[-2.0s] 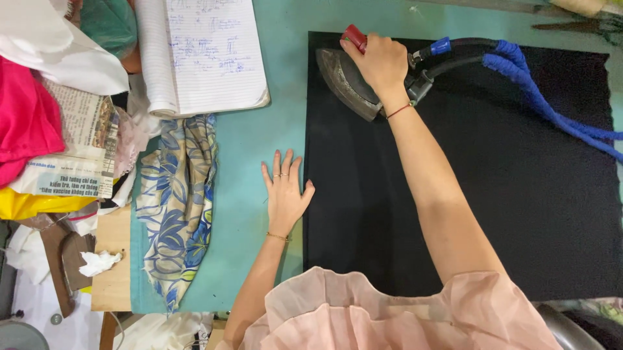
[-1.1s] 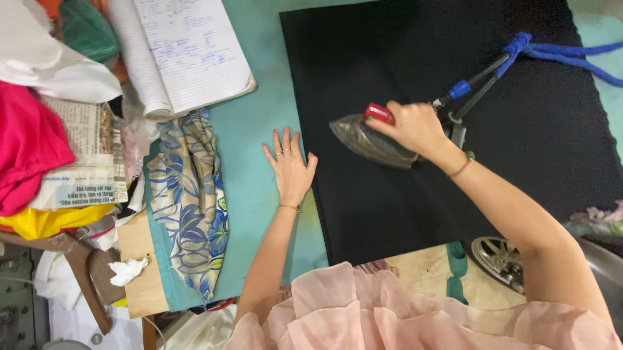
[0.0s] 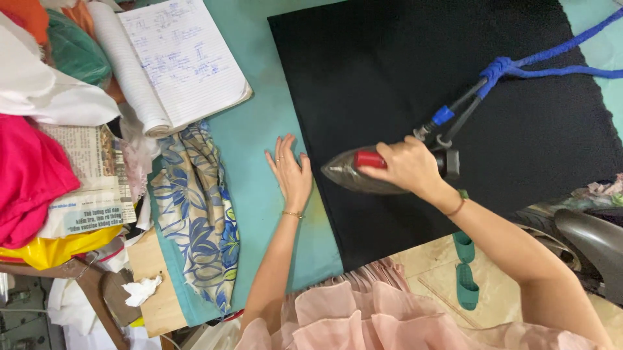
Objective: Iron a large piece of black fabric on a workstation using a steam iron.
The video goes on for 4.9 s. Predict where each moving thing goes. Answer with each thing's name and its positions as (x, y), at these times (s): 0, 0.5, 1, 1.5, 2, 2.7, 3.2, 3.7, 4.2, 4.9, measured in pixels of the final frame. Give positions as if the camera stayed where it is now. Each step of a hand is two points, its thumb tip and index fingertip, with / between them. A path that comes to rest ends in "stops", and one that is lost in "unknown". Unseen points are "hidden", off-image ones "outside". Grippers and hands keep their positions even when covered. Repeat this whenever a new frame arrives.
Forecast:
steam iron with red handle and blue hoses: (378, 168) (358, 126) (352, 122) (343, 107) (325, 66) (316, 41) (322, 50) (374, 151) (429, 198) (432, 123)
left hand: (301, 156)/(293, 139) (300, 155)/(291, 138) (309, 152)/(293, 140) (310, 150)/(291, 137) (307, 152)/(291, 136) (306, 157)/(290, 138) (307, 156)/(292, 136) (311, 158)/(296, 138) (313, 162)/(298, 143) (313, 165)/(299, 145)
right hand: (362, 171)/(389, 161) (336, 113)/(365, 108) (329, 106)/(359, 104) (320, 88)/(349, 89) (301, 37)/(327, 43) (291, 11)/(320, 20) (299, 22)/(325, 27) (361, 147)/(372, 139) (414, 199)/(440, 193) (415, 117)/(440, 110)

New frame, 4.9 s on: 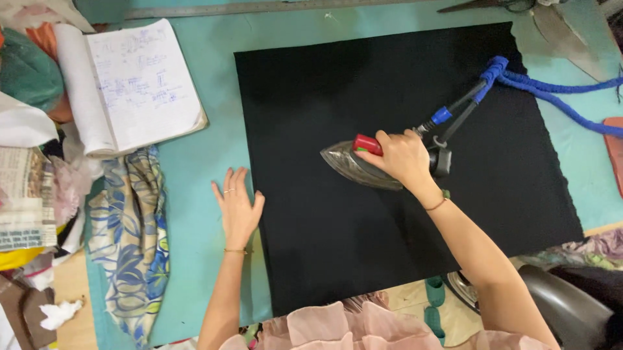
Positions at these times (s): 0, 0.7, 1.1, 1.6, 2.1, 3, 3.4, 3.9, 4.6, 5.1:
steam iron with red handle and blue hoses: (375, 161) (371, 143) (359, 118) (337, 79) (335, 73) (340, 160) (315, 168) (293, 119) (285, 87) (285, 77)
left hand: (258, 192)/(244, 171) (259, 191)/(244, 174) (259, 191)/(245, 174) (262, 191)/(246, 172) (260, 195)/(247, 173) (257, 195)/(242, 173) (260, 194)/(244, 171) (257, 189)/(242, 167) (250, 136)/(232, 122) (247, 136)/(231, 119)
right hand: (358, 154)/(385, 149) (350, 138)/(378, 129) (336, 107)/(364, 100) (315, 59)/(341, 58) (313, 54)/(338, 53) (318, 154)/(345, 144) (292, 157)/(320, 154) (270, 99)/(299, 101) (262, 68)/(288, 68) (262, 58)/(287, 56)

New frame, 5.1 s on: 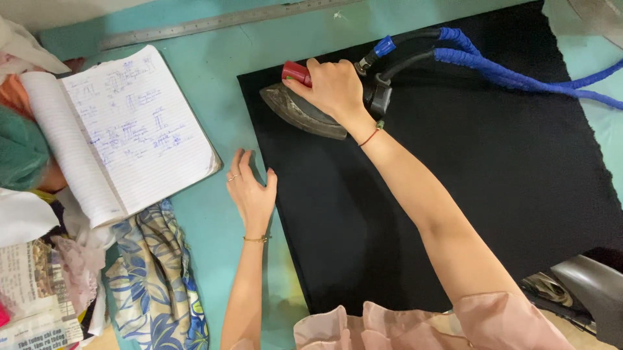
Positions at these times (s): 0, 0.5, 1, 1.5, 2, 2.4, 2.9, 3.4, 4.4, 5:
steam iron with red handle and blue hoses: (313, 102) (311, 96) (309, 92) (310, 98) (316, 116) (311, 99) (314, 99) (343, 152) (417, 272) (425, 172)
left hand: (269, 169)/(249, 153) (268, 171)/(250, 151) (271, 168)/(267, 156) (269, 167)/(264, 158) (268, 167)/(264, 158) (268, 168)/(263, 159) (268, 167)/(264, 158) (267, 166)/(265, 159) (273, 163)/(266, 154) (344, 204)/(318, 186)
right hand: (286, 82)/(314, 76) (282, 74)/(314, 71) (280, 69)/(312, 68) (282, 79)/(310, 69) (290, 100)/(319, 92) (283, 77)/(314, 71) (287, 79)/(315, 72) (320, 143)/(348, 131) (397, 285)/(426, 272) (401, 165)/(432, 156)

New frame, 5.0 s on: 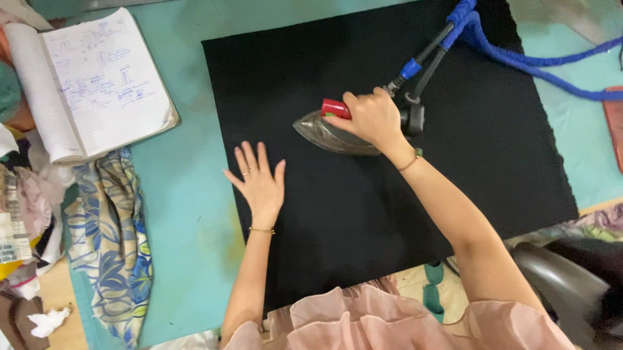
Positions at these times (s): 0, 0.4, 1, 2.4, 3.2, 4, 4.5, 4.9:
steam iron with red handle and blue hoses: (349, 128) (350, 80) (344, 56) (446, 176) (432, 63) (438, 75) (443, 149) (410, 114)
left hand: (281, 161)/(257, 144) (282, 161)/(254, 148) (314, 186)/(286, 173) (387, 211)/(365, 187) (442, 165)/(421, 144) (459, 193)/(451, 171) (368, 191)/(353, 182) (335, 191)/(310, 183)
right hand: (325, 121)/(356, 114) (324, 66)/(352, 58) (319, 34)/(341, 30) (425, 170)/(453, 166) (411, 45)/(434, 40) (417, 63)/(438, 55) (422, 158)/(445, 143) (386, 112)/(412, 100)

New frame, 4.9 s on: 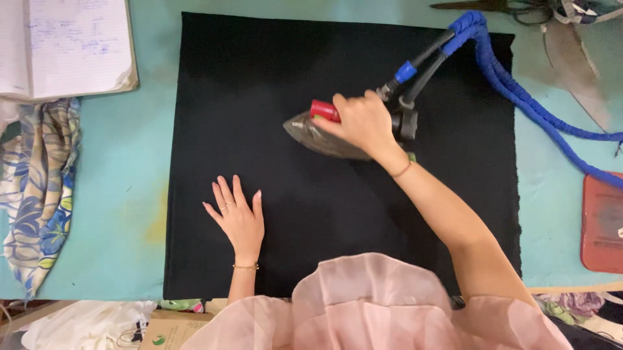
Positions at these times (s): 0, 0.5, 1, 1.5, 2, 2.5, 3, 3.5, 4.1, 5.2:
steam iron with red handle and blue hoses: (340, 130) (317, 65) (316, 52) (349, 153) (357, 175) (360, 98) (386, 215) (453, 244) (522, 168) (507, 190)
left hand: (258, 193)/(234, 179) (267, 190)/(242, 175) (263, 190)/(240, 176) (318, 223)/(312, 214) (334, 240)/(333, 220) (340, 243)/(334, 215) (339, 244)/(329, 219) (366, 246)/(360, 217) (452, 238)/(448, 204) (412, 188)/(395, 165)
right hand: (314, 122)/(345, 116) (289, 40)/(320, 41) (288, 27)/(319, 28) (325, 146)/(352, 140) (334, 175)/(362, 167) (340, 82)/(368, 80) (372, 212)/(386, 206) (438, 238)/(468, 242) (506, 153)/(538, 160) (483, 188)/(511, 184)

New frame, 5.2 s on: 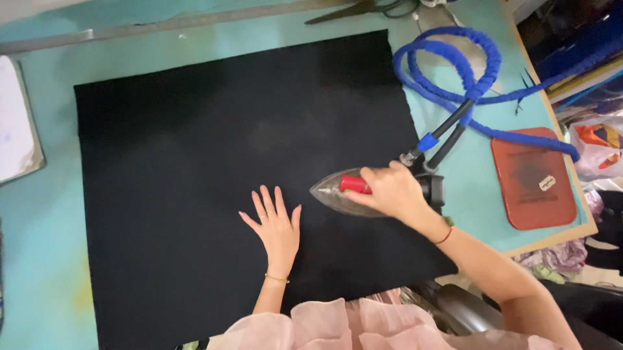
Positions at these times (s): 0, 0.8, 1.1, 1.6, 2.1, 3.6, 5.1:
steam iron with red handle and blue hoses: (368, 192) (322, 85) (319, 72) (346, 111) (380, 76) (336, 160) (264, 126)
left hand: (299, 209)/(276, 191) (295, 174)/(272, 156) (301, 169)/(279, 149) (306, 170)/(286, 149) (309, 174)/(291, 152) (224, 224)/(193, 217) (122, 252)/(106, 251)
right hand: (346, 196)/(372, 186) (298, 62)/(326, 64) (297, 46)/(324, 50) (331, 86)/(356, 94) (373, 37)/(395, 56) (314, 159)/(337, 152) (242, 121)/(268, 109)

